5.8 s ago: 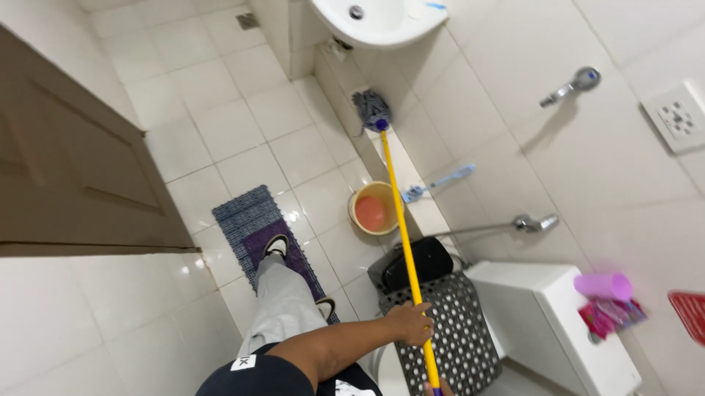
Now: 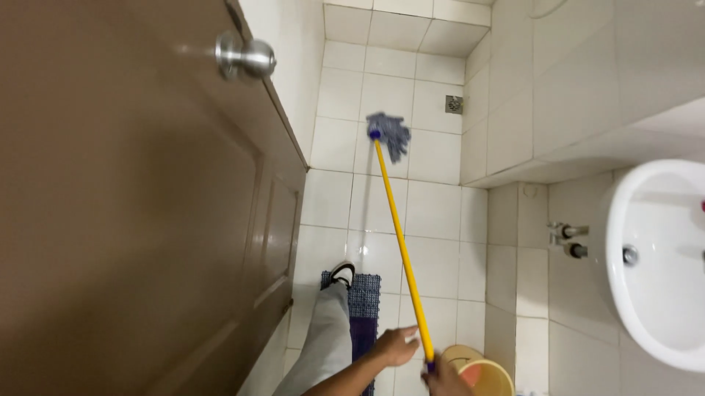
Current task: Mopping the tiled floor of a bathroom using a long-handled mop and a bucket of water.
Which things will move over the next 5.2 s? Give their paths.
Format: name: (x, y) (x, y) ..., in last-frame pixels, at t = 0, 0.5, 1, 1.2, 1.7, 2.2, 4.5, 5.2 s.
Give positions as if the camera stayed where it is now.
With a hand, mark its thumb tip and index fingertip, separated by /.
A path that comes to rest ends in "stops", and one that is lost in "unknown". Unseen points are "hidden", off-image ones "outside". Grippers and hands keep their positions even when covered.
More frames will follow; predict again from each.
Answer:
yellow-handled string mop: hidden (334, 161) (386, 254) (384, 249) (355, 180) (351, 126) (428, 273) (426, 330)
left hand: (422, 344)/(418, 329) (352, 264)/(352, 251) (392, 336)/(391, 327) (417, 357)/(400, 345) (401, 295)/(394, 289) (386, 210)/(381, 201) (459, 373)/(455, 365) outside

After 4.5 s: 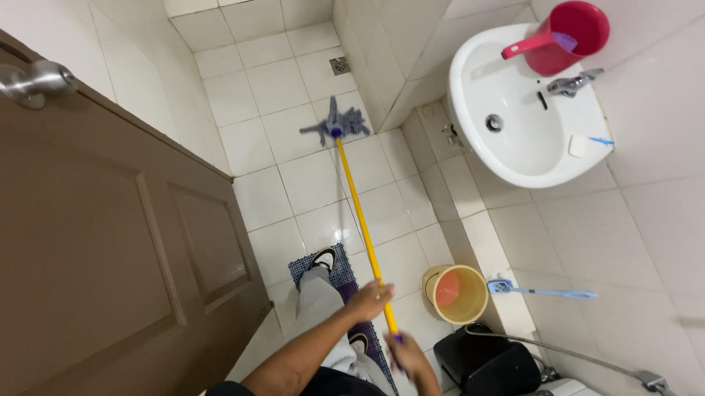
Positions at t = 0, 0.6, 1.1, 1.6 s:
yellow-handled string mop: (358, 209) (365, 264) (371, 309) (368, 230)
left hand: (394, 295)/(394, 289) (392, 336)/(396, 330) (389, 364)/(392, 363) (402, 332)/(404, 318)

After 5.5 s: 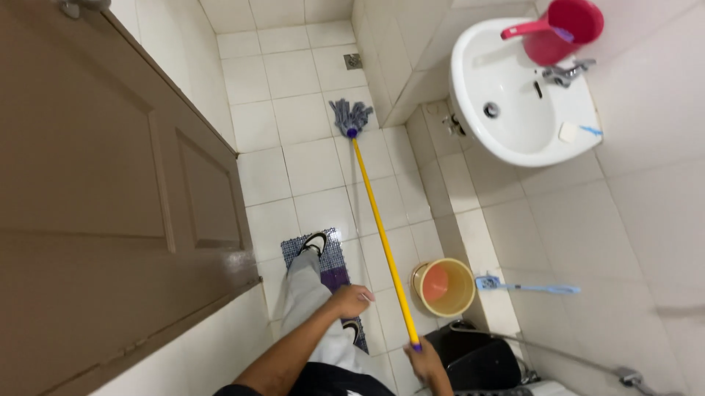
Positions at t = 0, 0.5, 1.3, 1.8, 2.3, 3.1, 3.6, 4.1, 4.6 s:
yellow-handled string mop: (376, 215) (345, 301) (320, 185) (343, 224) (339, 315) (343, 388) outside outside (354, 393)
left hand: (367, 304)/(371, 301) (358, 366)/(363, 364) (322, 274)/(326, 269) (350, 336)/(365, 324) outside outside outside outside outside

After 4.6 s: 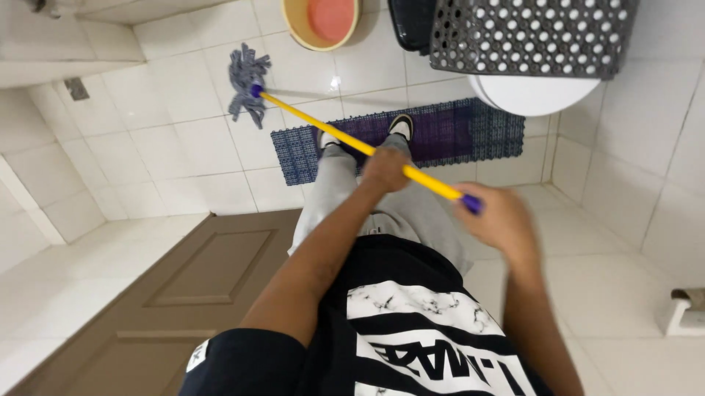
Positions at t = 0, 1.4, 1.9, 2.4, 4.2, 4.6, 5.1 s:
yellow-handled string mop: (339, 134) (229, 110) (368, 120) (230, 124) (164, 82) (192, 77) (203, 78)
left hand: (405, 176)/(403, 171) (351, 132)/(336, 96) (520, 133)/(550, 101) (318, 138)/(312, 115) (220, 131)/(223, 122) (225, 163)/(227, 156) (276, 113)/(282, 110)
right hand: (456, 207)/(457, 190) (351, 139)/(355, 120) unknown

